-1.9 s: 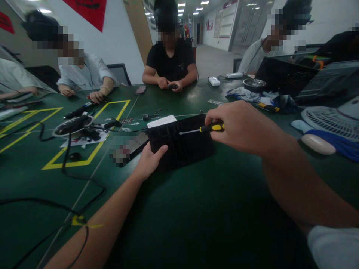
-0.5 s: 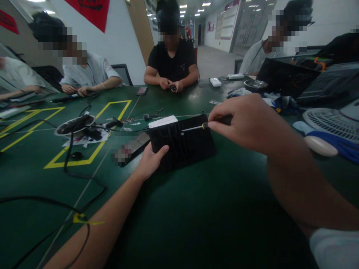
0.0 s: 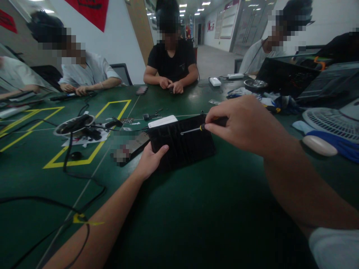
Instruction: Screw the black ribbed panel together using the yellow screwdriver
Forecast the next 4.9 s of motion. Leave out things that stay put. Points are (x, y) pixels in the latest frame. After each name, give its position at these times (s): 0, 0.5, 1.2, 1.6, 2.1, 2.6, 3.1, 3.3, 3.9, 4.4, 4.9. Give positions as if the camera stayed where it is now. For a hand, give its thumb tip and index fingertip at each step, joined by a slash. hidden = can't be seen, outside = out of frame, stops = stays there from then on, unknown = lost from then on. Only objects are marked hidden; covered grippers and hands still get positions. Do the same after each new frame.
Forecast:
right hand: (209, 125)/(208, 129) (208, 125)/(208, 128) (209, 126)/(208, 128) (209, 130)/(208, 131) (208, 125)/(206, 126) (208, 125)/(207, 128) (207, 131)/(205, 130) (212, 133)/(205, 129) (210, 128)/(206, 127) (207, 127)/(205, 127) (208, 123)/(207, 124)

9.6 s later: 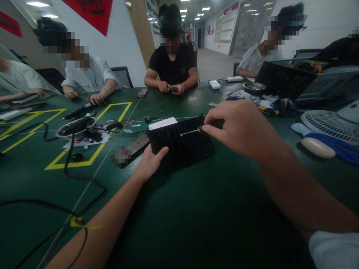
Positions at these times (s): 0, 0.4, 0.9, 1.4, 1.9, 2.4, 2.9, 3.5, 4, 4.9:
right hand: (206, 125)/(206, 128) (205, 127)/(206, 130) (205, 127)/(205, 131) (204, 126)/(203, 129) (207, 133)/(203, 131) (214, 130)/(209, 127) (208, 132)/(204, 130) (207, 131)/(204, 128) (210, 126)/(204, 124) (209, 126)/(207, 123)

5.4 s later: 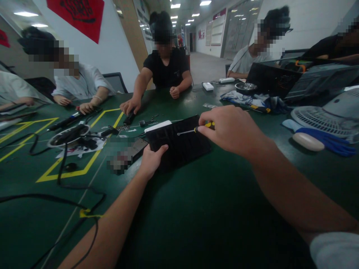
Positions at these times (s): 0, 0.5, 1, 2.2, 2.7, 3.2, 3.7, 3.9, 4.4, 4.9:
right hand: (200, 128)/(200, 128) (202, 130)/(201, 128) (203, 128)/(198, 128) (204, 127)/(201, 127) (206, 126)/(198, 132) (205, 127)/(198, 131) (201, 130)/(199, 130) (199, 129)/(198, 128) (200, 130)/(197, 132) (207, 130)/(202, 128)

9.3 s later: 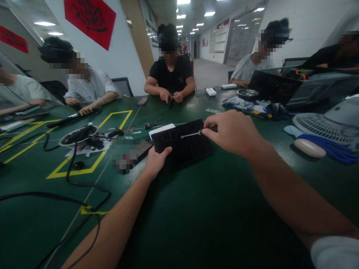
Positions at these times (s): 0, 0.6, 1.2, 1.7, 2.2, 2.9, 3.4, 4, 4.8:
right hand: (205, 129)/(205, 129) (205, 128)/(205, 130) (207, 129)/(206, 133) (209, 139)/(208, 135) (208, 136)/(209, 135) (207, 136)/(209, 135) (207, 135)/(211, 136) (205, 134)/(212, 139) (208, 134)/(213, 135)

